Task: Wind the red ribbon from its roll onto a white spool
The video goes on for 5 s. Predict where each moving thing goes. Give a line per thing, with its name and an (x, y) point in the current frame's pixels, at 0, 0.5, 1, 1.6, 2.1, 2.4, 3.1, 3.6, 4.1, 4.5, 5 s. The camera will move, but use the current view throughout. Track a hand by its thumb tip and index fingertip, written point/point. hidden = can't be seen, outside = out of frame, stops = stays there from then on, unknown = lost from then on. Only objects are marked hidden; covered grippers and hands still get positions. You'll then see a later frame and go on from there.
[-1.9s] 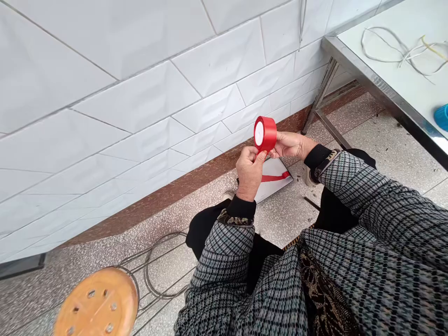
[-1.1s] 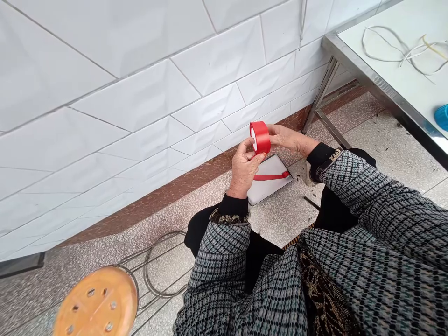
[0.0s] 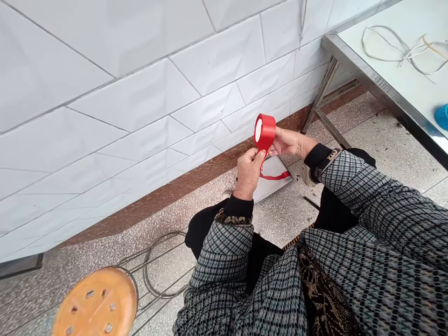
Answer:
red ribbon roll on white spool: (265, 131) (266, 133) (263, 140) (262, 135) (263, 132) (266, 131) (265, 139) (266, 125) (266, 128) (265, 134) (259, 136)
left hand: (267, 147)/(264, 158) (264, 152)/(259, 144) (271, 153)/(261, 143) (258, 141)/(255, 148) unknown
right hand: (251, 125)/(252, 138) (253, 131)/(253, 141) (255, 143)/(257, 140) (262, 137)/(264, 135) (260, 132)/(259, 137) (258, 130)/(255, 140) (251, 141)/(255, 146) (258, 128)/(264, 131) (253, 128)/(253, 139) (252, 136)/(255, 146) (259, 140)/(260, 136)

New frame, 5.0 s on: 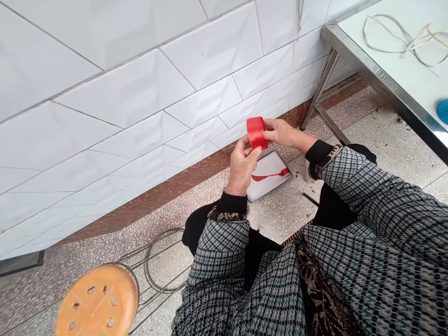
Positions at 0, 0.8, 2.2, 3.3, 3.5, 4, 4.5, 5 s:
red ribbon roll on white spool: (257, 133) (261, 126) (258, 133) (261, 125) (261, 127) (263, 132) (258, 137) (266, 120)
left hand: (263, 143)/(255, 140) (262, 141)/(257, 154) (264, 147)/(254, 137) (260, 140)/(261, 152) (262, 139)/(262, 152) (266, 148)/(258, 133) (266, 150)/(255, 140) (258, 143)/(256, 150)
right hand: (257, 137)/(258, 132) (256, 127)/(259, 131) (247, 135)/(251, 140) (254, 121)/(259, 129) (250, 119)/(255, 132) (249, 126)/(252, 140) (249, 139)/(252, 134) (257, 113)/(259, 125)

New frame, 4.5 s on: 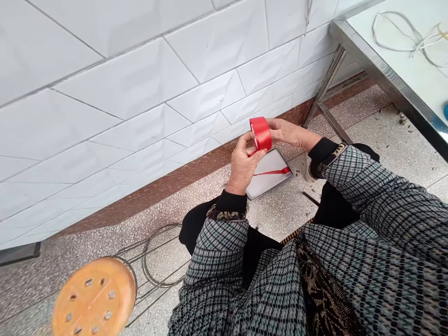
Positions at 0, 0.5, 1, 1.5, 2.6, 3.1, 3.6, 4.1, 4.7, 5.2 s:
red ribbon roll on white spool: (260, 133) (270, 116) (268, 121) (266, 129) (264, 123) (266, 124) (268, 126) (262, 131) (266, 120) (265, 125)
left hand: (268, 146)/(257, 136) (261, 140)/(258, 146) (261, 142)/(257, 145) (267, 148)/(261, 132) (265, 134)/(265, 148) (268, 136)/(268, 149) (271, 145)/(263, 132) (268, 144)/(259, 136) (266, 135)/(268, 148) (266, 142)/(260, 145)
right hand: (252, 135)/(254, 130) (260, 109)/(262, 121) (261, 118)/(258, 128) (252, 126)/(256, 141) (258, 128)/(261, 129) (253, 121)/(258, 128) (255, 126)/(257, 135) (254, 138)/(257, 131) (257, 120)/(263, 125) (254, 123)/(253, 134)

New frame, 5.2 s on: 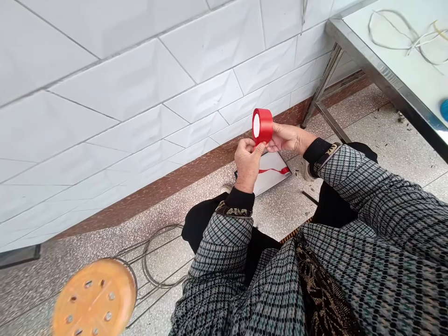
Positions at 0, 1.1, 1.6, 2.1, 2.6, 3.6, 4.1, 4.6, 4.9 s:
red ribbon roll on white spool: (262, 125) (265, 118) (262, 126) (254, 135) (242, 125) (259, 120) (264, 117) (259, 122) (258, 125)
left hand: (264, 142)/(258, 145) (260, 135)/(261, 142) (262, 144)/(255, 149) (258, 151)/(250, 137) (250, 139)/(240, 128) unknown
right hand: (252, 124)/(252, 134) (255, 116)/(261, 122) (250, 122)/(249, 134) (243, 132)/(240, 141) (236, 130)/(236, 124) (254, 120)/(254, 125) (256, 115)/(255, 123) (250, 123)/(253, 132) (252, 130)/(252, 126)

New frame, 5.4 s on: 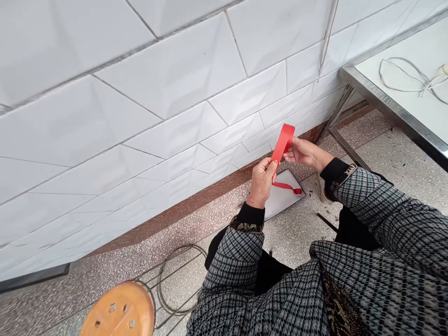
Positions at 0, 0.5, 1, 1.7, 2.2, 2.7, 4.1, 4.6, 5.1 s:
red ribbon roll on white spool: (286, 139) (283, 146) (283, 148) (278, 153) (282, 144) (281, 145) (278, 151) (285, 140) (283, 145)
left hand: (281, 158)/(278, 166) (287, 165)/(280, 171) (281, 163)/(275, 156) (285, 167)/(276, 155) (283, 158)/(282, 166) unknown
right hand: (280, 142)/(279, 144) (277, 146)/(275, 152) (273, 148)/(274, 153) (272, 158)/(273, 152) (281, 146)/(282, 150) (272, 144)/(277, 152) (275, 153)/(276, 148) (277, 139)/(279, 145) (274, 141)/(275, 150)

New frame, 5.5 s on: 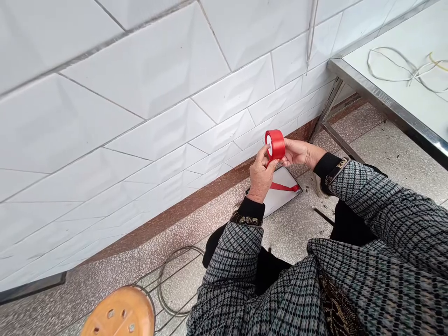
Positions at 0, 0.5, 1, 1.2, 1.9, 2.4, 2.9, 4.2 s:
left hand: (277, 160)/(272, 148) (280, 161)/(270, 152) (272, 151)/(270, 155) (277, 155)/(275, 161) (276, 159)/(274, 164) (277, 158)/(274, 167) (279, 162)/(270, 150) (277, 155)/(277, 166)
right hand: (266, 143)/(267, 149) (266, 152)/(266, 149) (273, 136)/(273, 142) (273, 134)/(273, 141) (272, 137)/(273, 142) (267, 142)/(268, 149) (264, 148)/(267, 156) (273, 141)/(272, 145)

